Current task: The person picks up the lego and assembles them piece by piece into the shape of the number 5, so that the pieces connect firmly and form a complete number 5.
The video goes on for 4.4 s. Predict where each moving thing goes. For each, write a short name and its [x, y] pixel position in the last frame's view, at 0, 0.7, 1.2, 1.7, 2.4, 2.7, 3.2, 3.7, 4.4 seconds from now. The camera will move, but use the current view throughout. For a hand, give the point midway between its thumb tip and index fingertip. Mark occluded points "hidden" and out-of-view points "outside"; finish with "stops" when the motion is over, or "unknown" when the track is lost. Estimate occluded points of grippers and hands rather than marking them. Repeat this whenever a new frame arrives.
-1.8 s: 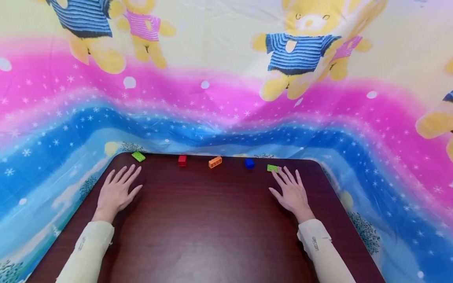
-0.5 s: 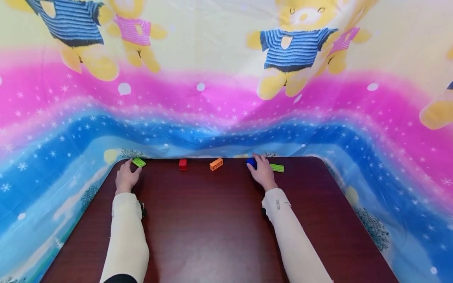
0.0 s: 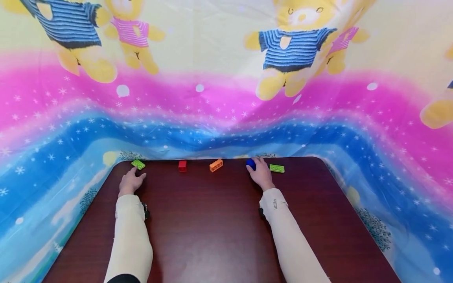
lime green flat lego plate: [138, 164] [139, 164] [140, 168] [142, 171] [146, 174] [147, 174] [159, 183] [179, 198] [190, 212]
left hand: [140, 171] [145, 171] [143, 175] [144, 180] [145, 177] [147, 176] [158, 185] [180, 201] [192, 212]

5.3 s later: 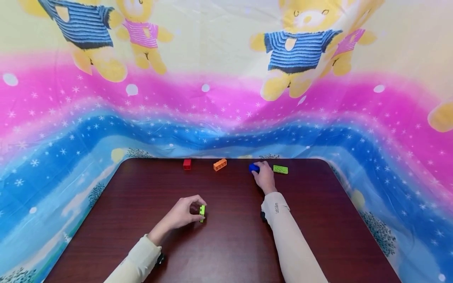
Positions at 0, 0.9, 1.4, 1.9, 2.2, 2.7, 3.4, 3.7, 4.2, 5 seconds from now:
lime green flat lego plate: [202, 212] [210, 212] [210, 216] [209, 216] [210, 216] [213, 216] [218, 216] [220, 216] [223, 216] [224, 216]
blue square lego brick: [254, 167] [254, 168] [254, 168] [254, 168] [254, 168] [251, 168] [247, 175] [246, 181] [242, 189] [235, 198]
left hand: [206, 213] [216, 216] [214, 218] [207, 219] [207, 220] [211, 220] [216, 219] [218, 218] [221, 218] [222, 219]
right hand: [256, 167] [256, 167] [255, 167] [256, 167] [257, 166] [254, 165] [251, 174] [249, 180] [243, 189] [236, 200]

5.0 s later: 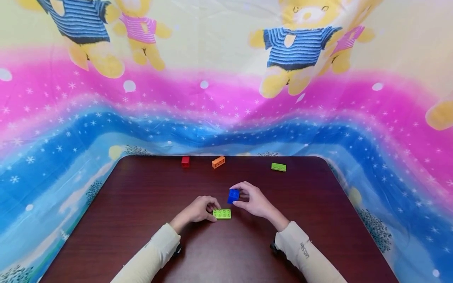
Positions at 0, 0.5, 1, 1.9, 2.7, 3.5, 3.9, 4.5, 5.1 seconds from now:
blue square lego brick: [234, 196] [232, 204] [230, 207] [228, 209] stops
right hand: [234, 197] [232, 204] [231, 209] [228, 211] stops

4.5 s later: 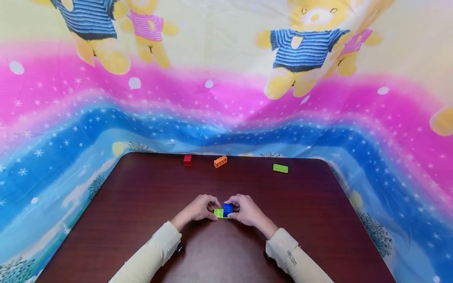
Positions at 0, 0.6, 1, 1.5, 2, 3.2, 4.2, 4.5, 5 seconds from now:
left hand: [221, 216] [221, 215] [221, 215] [221, 214] [214, 181] [219, 162] [218, 166] stops

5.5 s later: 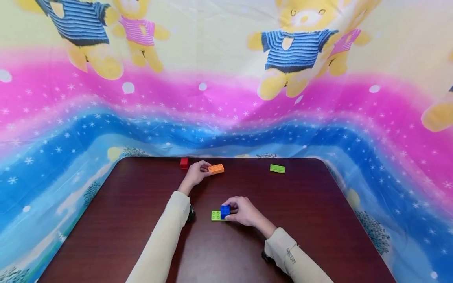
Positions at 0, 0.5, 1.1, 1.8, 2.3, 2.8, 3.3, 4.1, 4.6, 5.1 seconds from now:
orange long lego brick: [216, 169] [214, 179] [215, 199] [219, 207] stops
left hand: [213, 170] [211, 180] [212, 201] [215, 208] [217, 208] [220, 209] [221, 209] [222, 209] stops

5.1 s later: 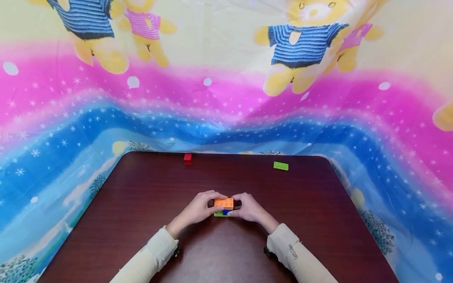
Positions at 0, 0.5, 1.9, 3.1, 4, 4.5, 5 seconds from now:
left hand: [228, 205] [228, 205] [224, 206] [222, 202] [189, 155] [192, 157] [194, 160]

